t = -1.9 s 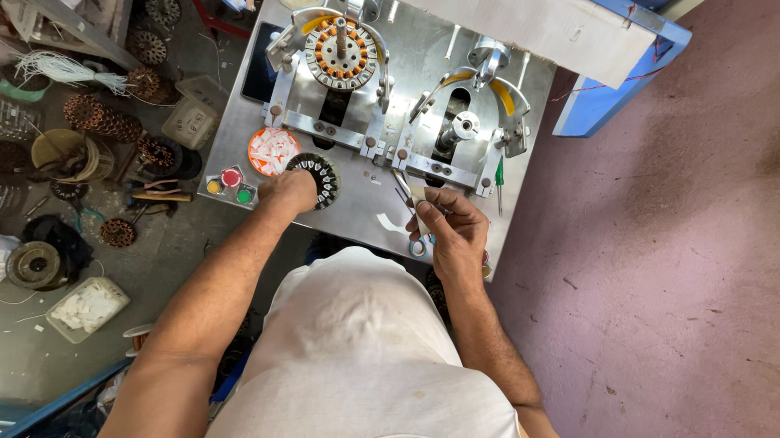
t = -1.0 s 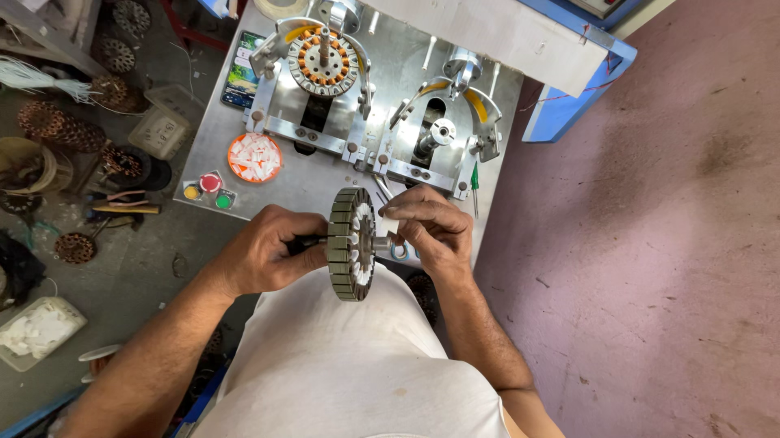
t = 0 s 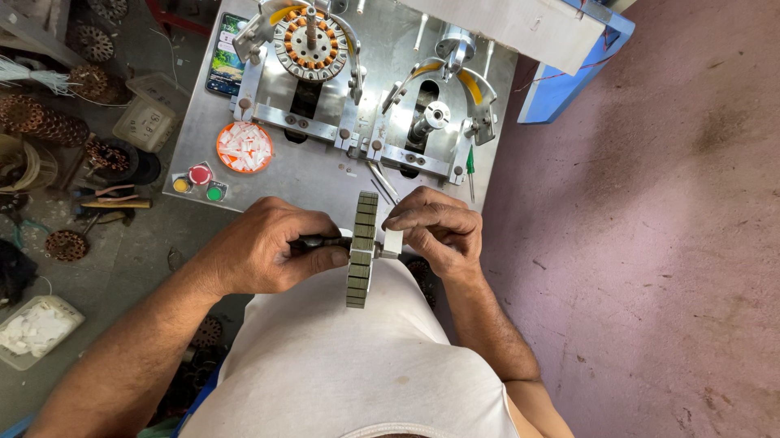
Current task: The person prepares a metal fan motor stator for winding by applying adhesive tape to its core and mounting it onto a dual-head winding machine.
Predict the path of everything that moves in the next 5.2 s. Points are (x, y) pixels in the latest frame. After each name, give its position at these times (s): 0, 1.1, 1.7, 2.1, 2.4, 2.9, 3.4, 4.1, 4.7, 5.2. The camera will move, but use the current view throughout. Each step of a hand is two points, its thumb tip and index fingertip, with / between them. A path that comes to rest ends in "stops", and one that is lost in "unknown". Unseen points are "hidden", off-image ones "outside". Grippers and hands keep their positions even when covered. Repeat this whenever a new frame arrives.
unwound stator with shaft and white slot liners: (362, 249) (366, 249) (365, 252) (366, 254) (364, 251) (373, 262) (370, 256) (368, 252) (369, 253) (358, 237)
strip of masking tape: (392, 241) (393, 247) (395, 250) (393, 254) (392, 252) (400, 264) (398, 256) (397, 251) (397, 253) (389, 236)
right hand: (401, 232)/(397, 226) (401, 237)/(398, 235) (402, 242)/(400, 239) (402, 246)/(396, 245) (400, 249)/(394, 244) (410, 269)/(403, 252) (404, 264)/(403, 248) (388, 271)/(386, 238) (391, 277)/(390, 242) (394, 275)/(399, 267)

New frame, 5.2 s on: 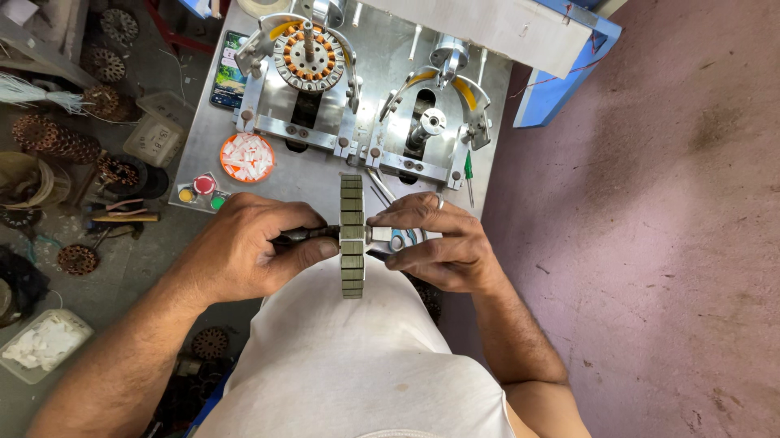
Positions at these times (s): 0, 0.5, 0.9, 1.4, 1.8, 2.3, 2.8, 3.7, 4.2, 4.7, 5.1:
unwound stator with shaft and white slot liners: (352, 236) (359, 229) (350, 221) (360, 215) (354, 219) (357, 215) (354, 216) (355, 215) (352, 218) (347, 223) (356, 219)
strip of masking tape: (381, 234) (379, 227) (377, 223) (389, 217) (382, 219) (383, 214) (381, 216) (380, 215) (379, 217) (373, 223) (380, 219)
left hand: (336, 251)/(322, 246) (336, 247)/(321, 230) (327, 240)/(320, 221) (327, 235)/(321, 204) (328, 238)/(318, 222) (326, 237)/(316, 202) (328, 236)/(318, 215) (311, 224)/(310, 208) (318, 239)/(315, 214) (326, 240)/(314, 224) (315, 230)/(305, 217)
right hand: (388, 271)/(392, 263) (382, 238)/(385, 227) (370, 236)/(377, 217) (381, 232)/(383, 211) (378, 235)/(379, 215) (378, 231)/(378, 203) (376, 232)/(374, 210) (375, 230)/(373, 207) (373, 232)/(373, 213) (365, 235)/(368, 222) (375, 230)/(405, 235)

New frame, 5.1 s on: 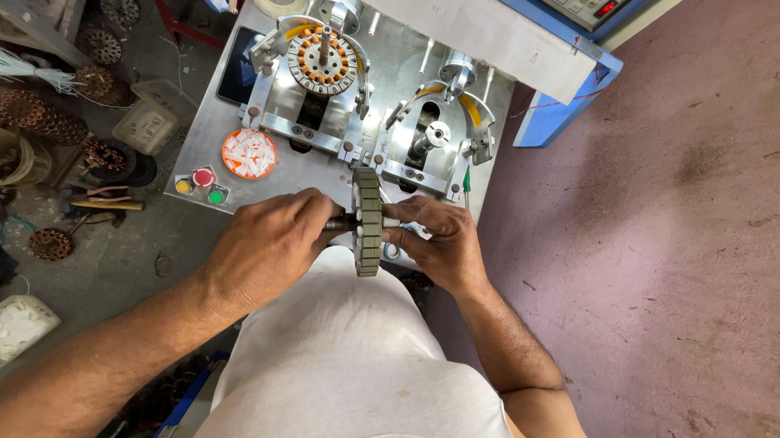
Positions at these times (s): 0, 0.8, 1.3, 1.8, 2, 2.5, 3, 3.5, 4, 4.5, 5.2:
unwound stator with shaft and white slot liners: (367, 221) (357, 223) (361, 224) (358, 222) (356, 222) (349, 224) (350, 225) (350, 220) (354, 215) (346, 229) (361, 230)
strip of masking tape: (391, 223) (381, 226) (389, 227) (383, 226) (380, 227) (373, 228) (373, 231) (369, 236) (378, 230) (372, 245) (383, 243)
left hand: (326, 229)/(317, 216) (326, 241)/(319, 217) (321, 229)/(318, 218) (328, 237)/(325, 217) (322, 229)/(319, 208) (329, 242)/(321, 224) (326, 237)/(325, 216) (335, 237)/(326, 214) (334, 229)/(329, 206) (331, 247)/(326, 227) (342, 244)/(341, 219)
right hand: (385, 233)/(414, 241) (374, 242)/(378, 225) (378, 240)/(380, 220) (375, 239)/(377, 222) (372, 243)/(373, 220) (369, 241)/(365, 220) (376, 246)/(371, 221) (373, 237)/(367, 205) (376, 226)/(381, 203) (375, 238)/(368, 220) (393, 239)/(392, 228)

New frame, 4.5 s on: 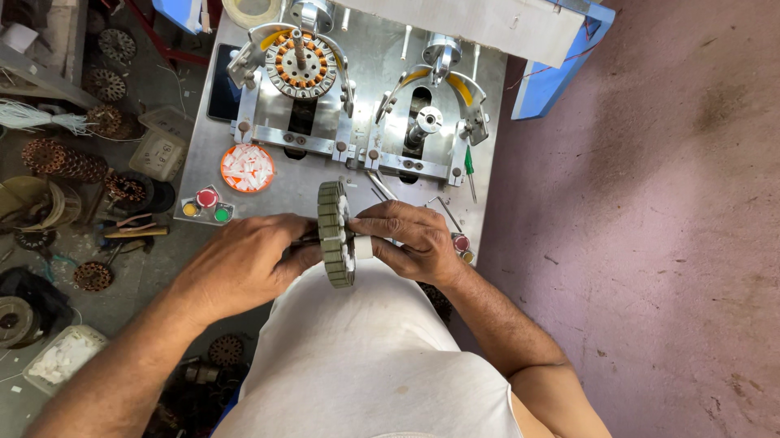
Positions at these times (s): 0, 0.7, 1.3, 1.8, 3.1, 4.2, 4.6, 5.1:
unwound stator with shaft and white slot liners: (336, 234) (349, 233) stops
strip of masking tape: (362, 247) (372, 244) (372, 238) (373, 240) (375, 215) (372, 229) (371, 236) (374, 238)
left hand: (323, 254)/(317, 234) (333, 249)/(326, 226) (337, 246)/(329, 227) (339, 251)/(330, 221) (334, 245)/(334, 226) (338, 251)/(335, 234) (334, 250)/(330, 225) (334, 248)/(336, 226)
right hand: (365, 239)/(353, 223) (382, 238)/(379, 227) (385, 236)/(380, 202) (375, 236)/(367, 227) (372, 235)/(377, 237) (364, 243)/(375, 240) stops

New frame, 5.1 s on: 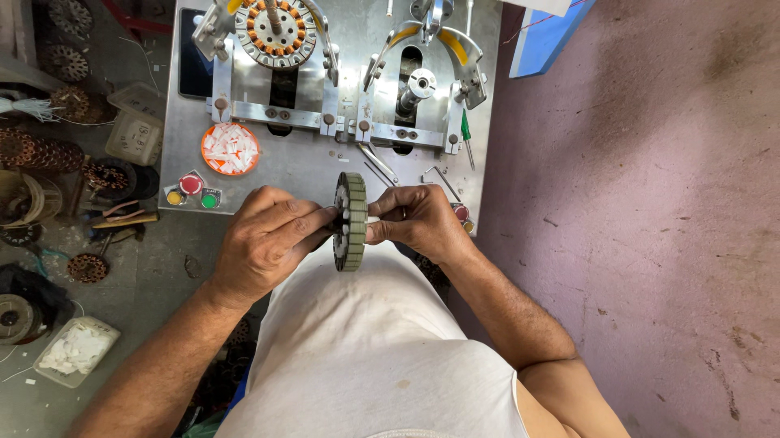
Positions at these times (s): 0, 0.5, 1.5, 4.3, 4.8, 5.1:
unwound stator with shaft and white slot liners: (350, 221) (342, 218) (325, 206) hidden (260, 162) (256, 121)
strip of masking tape: (373, 220) (364, 216) (348, 208) hidden hidden hidden
left hand: (332, 236)/(333, 213) (331, 232)/(323, 214) (313, 218)/(308, 196) unknown
right hand: (367, 231)/(369, 219) (357, 223)/(362, 199) (341, 225)/(354, 197) outside outside unknown

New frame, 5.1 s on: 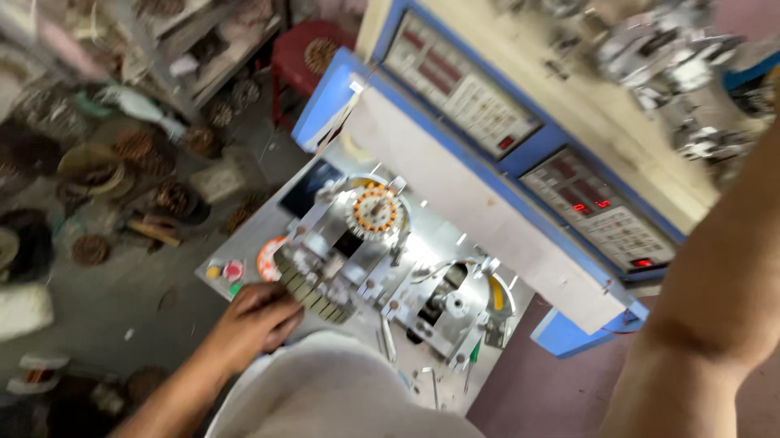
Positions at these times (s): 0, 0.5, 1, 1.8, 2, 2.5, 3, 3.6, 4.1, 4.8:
unwound stator with shaft and white slot liners: (314, 282) (321, 316) (240, 349) (276, 428) outside outside outside outside outside (389, 421)
strip of masking tape: hidden (349, 310) (269, 352) (301, 435) outside outside hidden hidden hidden hidden
flanged steel stator holder: (607, 69) (413, 316) (331, 374) outside outside outside outside outside hidden hidden
left hand: (294, 307)/(283, 326) (300, 320)/(285, 341) (220, 347)/(203, 370) (263, 419)/outside (272, 436)/outside outside outside outside outside outside

